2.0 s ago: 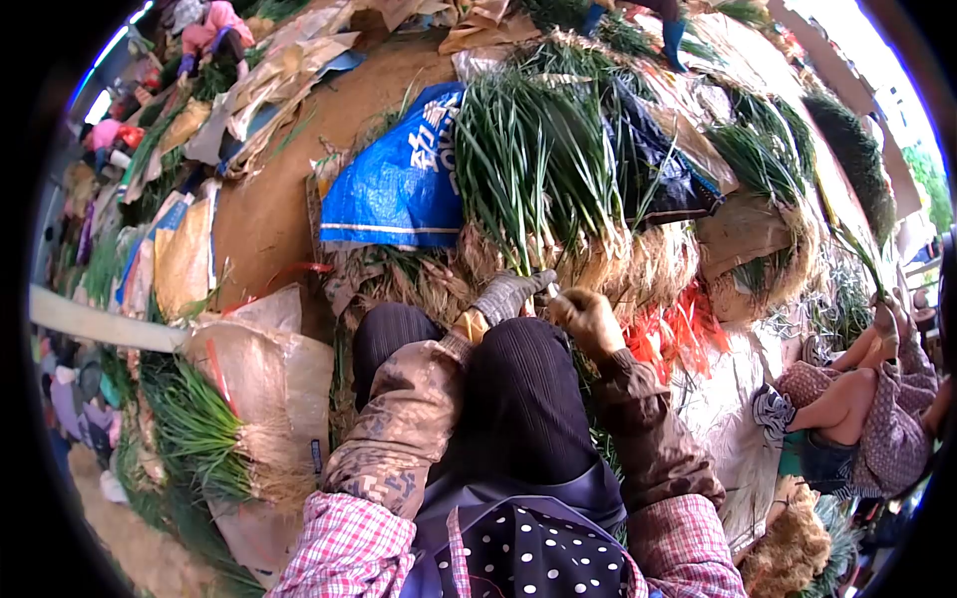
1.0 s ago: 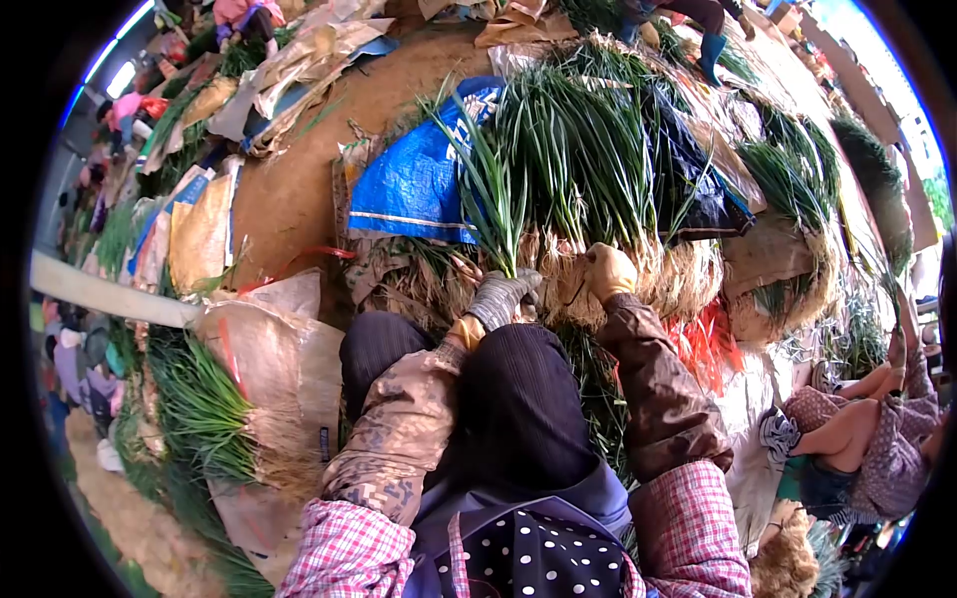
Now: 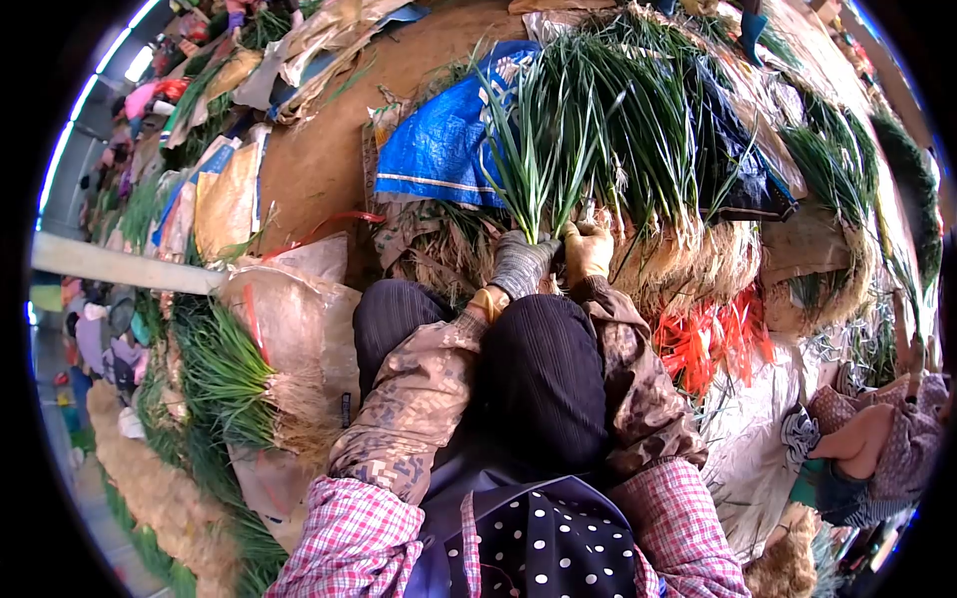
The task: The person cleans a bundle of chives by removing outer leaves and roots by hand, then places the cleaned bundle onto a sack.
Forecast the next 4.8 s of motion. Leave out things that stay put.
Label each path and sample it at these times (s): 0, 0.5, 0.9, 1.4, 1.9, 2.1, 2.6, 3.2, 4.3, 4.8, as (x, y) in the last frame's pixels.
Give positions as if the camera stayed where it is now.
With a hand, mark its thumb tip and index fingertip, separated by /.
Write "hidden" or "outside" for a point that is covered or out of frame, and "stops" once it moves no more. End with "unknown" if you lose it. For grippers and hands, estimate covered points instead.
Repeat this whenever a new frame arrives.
bundle of green chives: (535, 172) (508, 179) (487, 188) (504, 198) (531, 196) (519, 190) (531, 199) (543, 196) (509, 189) (516, 189)
left hand: (554, 243)/(544, 245) (530, 248)/(519, 248) (513, 257)/(505, 258) (529, 270)/(520, 265) (545, 275)/(533, 269) (541, 270)/(532, 270) (556, 278)/(553, 270) (564, 274)/(562, 269) (547, 258)/(542, 254) (557, 260)/(549, 268)
right hand: (570, 222)/(570, 227) (566, 225)/(564, 228) (567, 346)/(582, 353) (512, 321)/(519, 311) (564, 267)/(558, 272) (571, 284)/(581, 280) (576, 288)/(577, 286) (551, 325)/(551, 303) (614, 237)/(615, 232) (567, 292)/(574, 288)

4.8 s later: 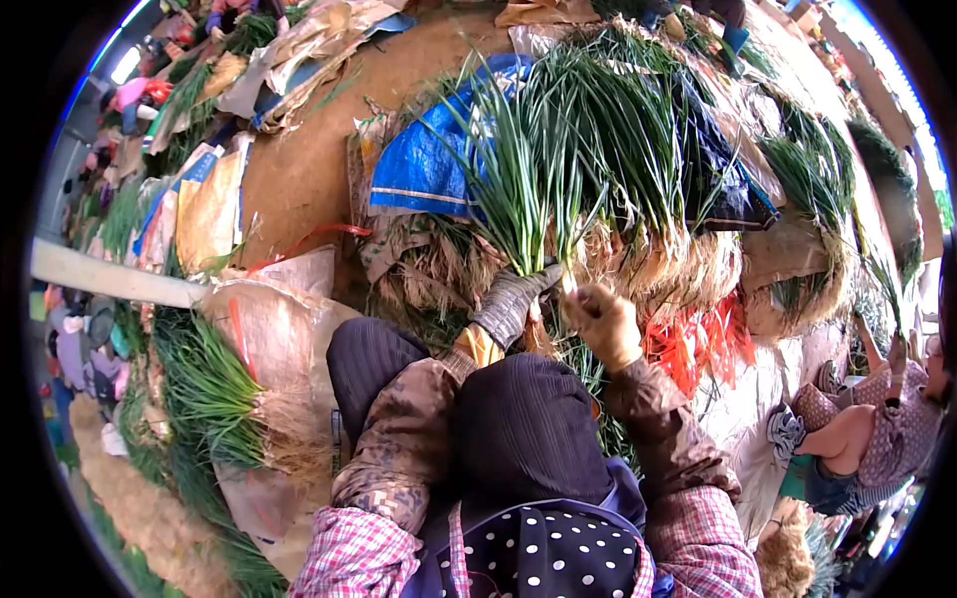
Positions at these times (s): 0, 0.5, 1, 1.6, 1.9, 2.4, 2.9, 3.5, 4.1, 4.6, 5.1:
bundle of green chives: (516, 202) (528, 211) (530, 210) (525, 211) (530, 215) (517, 211) (545, 216) (549, 205) (530, 208) (541, 211) (512, 202)
left hand: (556, 272)/(548, 279) (557, 284)/(551, 286) (556, 293)/(542, 300) (558, 294)/(549, 292) (549, 294)/(540, 296) (548, 294)/(537, 289) (561, 308)/(550, 309) (559, 294)/(552, 292) (569, 290)/(557, 283) (571, 286)/(561, 299) (548, 281)/(540, 283)
right hand: (568, 303)/(574, 299) (561, 268)/(563, 259) (545, 270)/(553, 258) (565, 257)/(559, 252) (558, 248)/(555, 250) (602, 428)/(610, 429) (575, 283)/(577, 275) (591, 304)/(586, 311) (593, 267)/(600, 268) (579, 256)/(569, 259) (573, 323)/(585, 318)

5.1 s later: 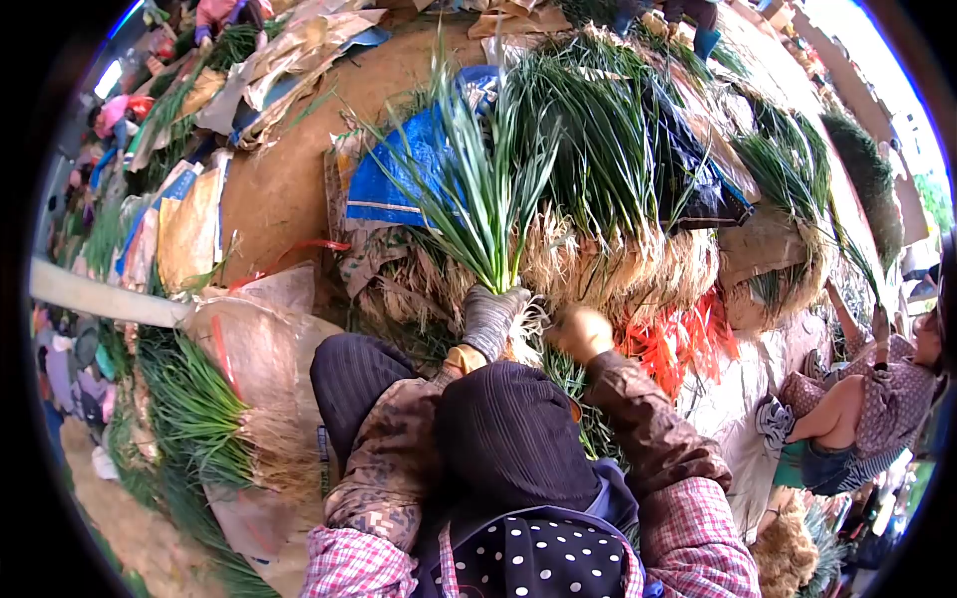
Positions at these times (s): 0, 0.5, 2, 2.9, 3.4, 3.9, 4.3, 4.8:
bundle of green chives: (486, 212) (514, 211) (526, 220) (504, 219) (521, 217) (515, 224) (517, 221) (499, 211)
left hand: (524, 288)/(516, 291) (556, 282)/(556, 277) (559, 299)/(553, 305) (533, 300)/(529, 297) (541, 304)/(537, 303) (517, 309)/(515, 307) (544, 305)/(543, 301) (550, 288)/(547, 272)
right hand: (551, 329)/(563, 323) (581, 376)/(589, 372) (564, 257)/(557, 260) (556, 290)/(567, 290) (544, 291)/(545, 303) (559, 312)/(554, 318) (553, 295)/(554, 302) (574, 360)/(576, 353)

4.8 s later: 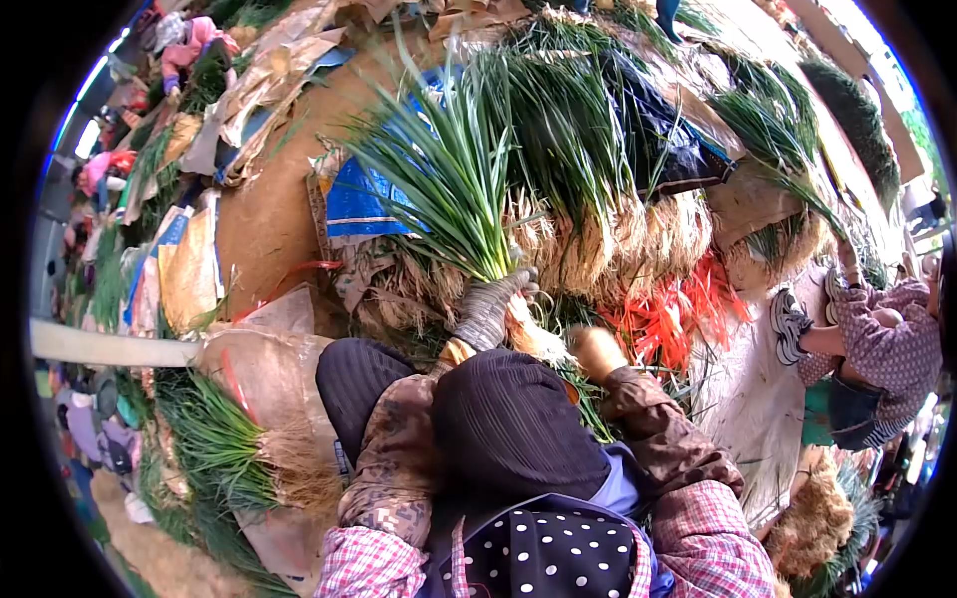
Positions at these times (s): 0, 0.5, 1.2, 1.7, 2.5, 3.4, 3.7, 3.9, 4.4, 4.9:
bundle of green chives: (465, 206) (497, 212) (494, 211) (496, 210) (495, 211) (493, 213) (496, 214) (498, 213) (507, 213) (499, 214)
left hand: (527, 274)/(523, 258) (549, 285)/(538, 283) (542, 297)/(524, 301) (539, 284)/(526, 282) (546, 280)/(541, 271) (534, 290)/(526, 294) (541, 288)/(531, 291) (542, 289)/(534, 286) (546, 292)/(543, 290) (532, 294)/(521, 294)
right hand: (569, 343)/(571, 336) (556, 314)/(562, 310) (537, 262)/(535, 264) (538, 260)/(535, 260) (593, 245)/(604, 250) (552, 342)/(552, 344) (560, 259)/(581, 259) (560, 248)/(566, 254) (551, 250)/(546, 252) (566, 276)/(572, 273)

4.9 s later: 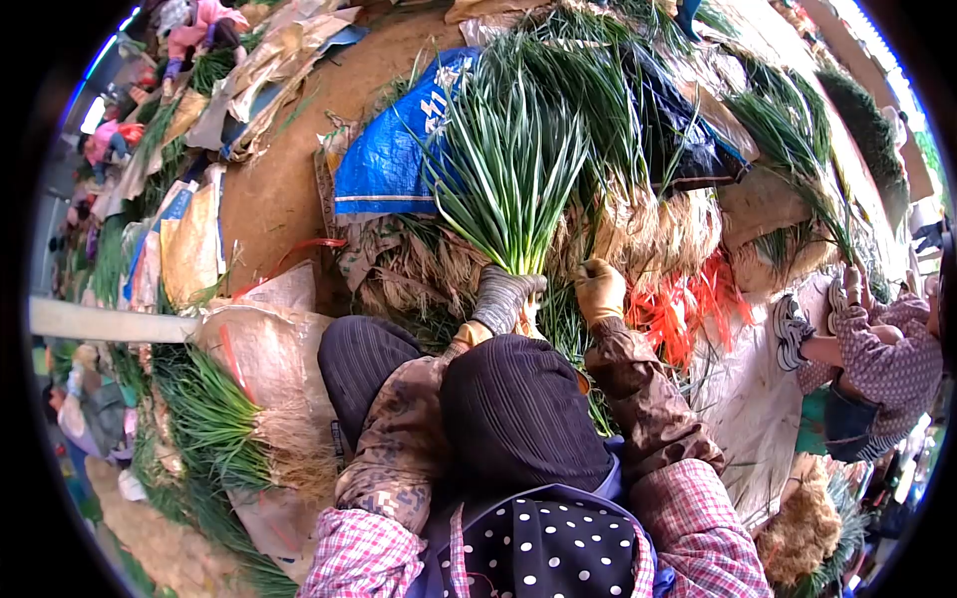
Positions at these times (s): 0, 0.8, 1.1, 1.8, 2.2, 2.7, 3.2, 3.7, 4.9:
bundle of green chives: (511, 199) (469, 197) (486, 193) (504, 194) (514, 201) (514, 199) (491, 195) (467, 197) (492, 190)
left hand: (541, 282)/(529, 281) (532, 253)/(534, 245) (549, 266)/(550, 256) (547, 276)/(542, 272) (544, 287)/(544, 282) (543, 281)/(545, 274) (529, 270)/(533, 248) (521, 259)/(529, 254) (535, 265)/(538, 261)
right hand: (576, 266)/(581, 263) (607, 286)/(613, 274) (591, 232)/(601, 239) (552, 240)/(551, 239) (556, 318)/(561, 319) (571, 278)/(579, 278) (599, 306)/(598, 307) (598, 226)/(597, 216) (547, 246)/(545, 243)

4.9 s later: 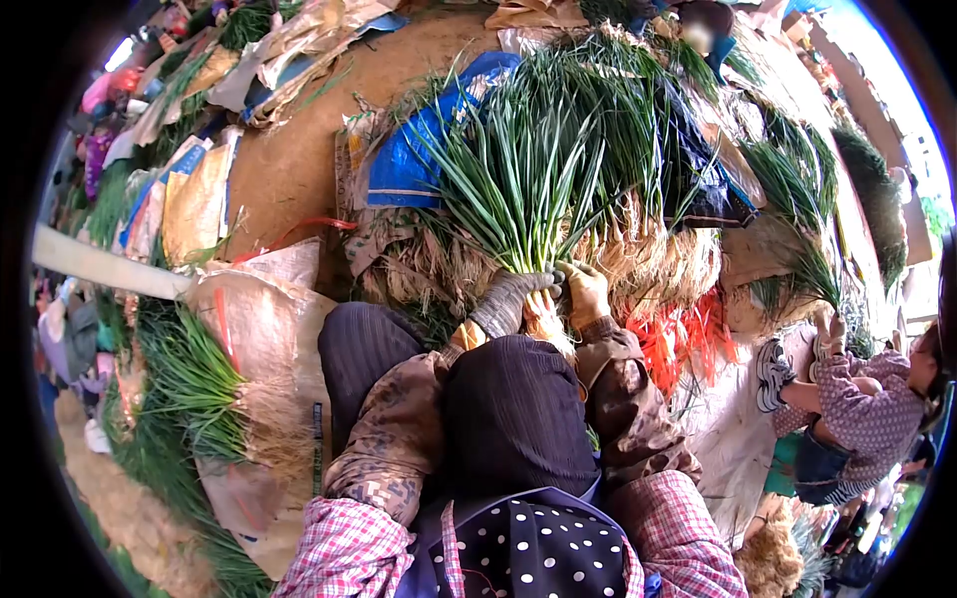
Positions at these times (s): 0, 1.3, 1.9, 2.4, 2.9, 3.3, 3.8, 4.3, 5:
left hand: (552, 277)/(555, 273) (541, 280)/(536, 283) (550, 273)/(549, 266) (553, 276)/(551, 271) (549, 272)/(556, 272) (547, 271)/(557, 274) (532, 272)/(540, 267) stops
right hand: (562, 260)/(560, 257) (553, 284)/(553, 288) (582, 249)/(591, 251) (563, 250)/(562, 253) (573, 255)/(561, 256) (558, 253)/(554, 259) (570, 319)/(579, 321) (555, 301)/(552, 300) (551, 305)/(559, 300)

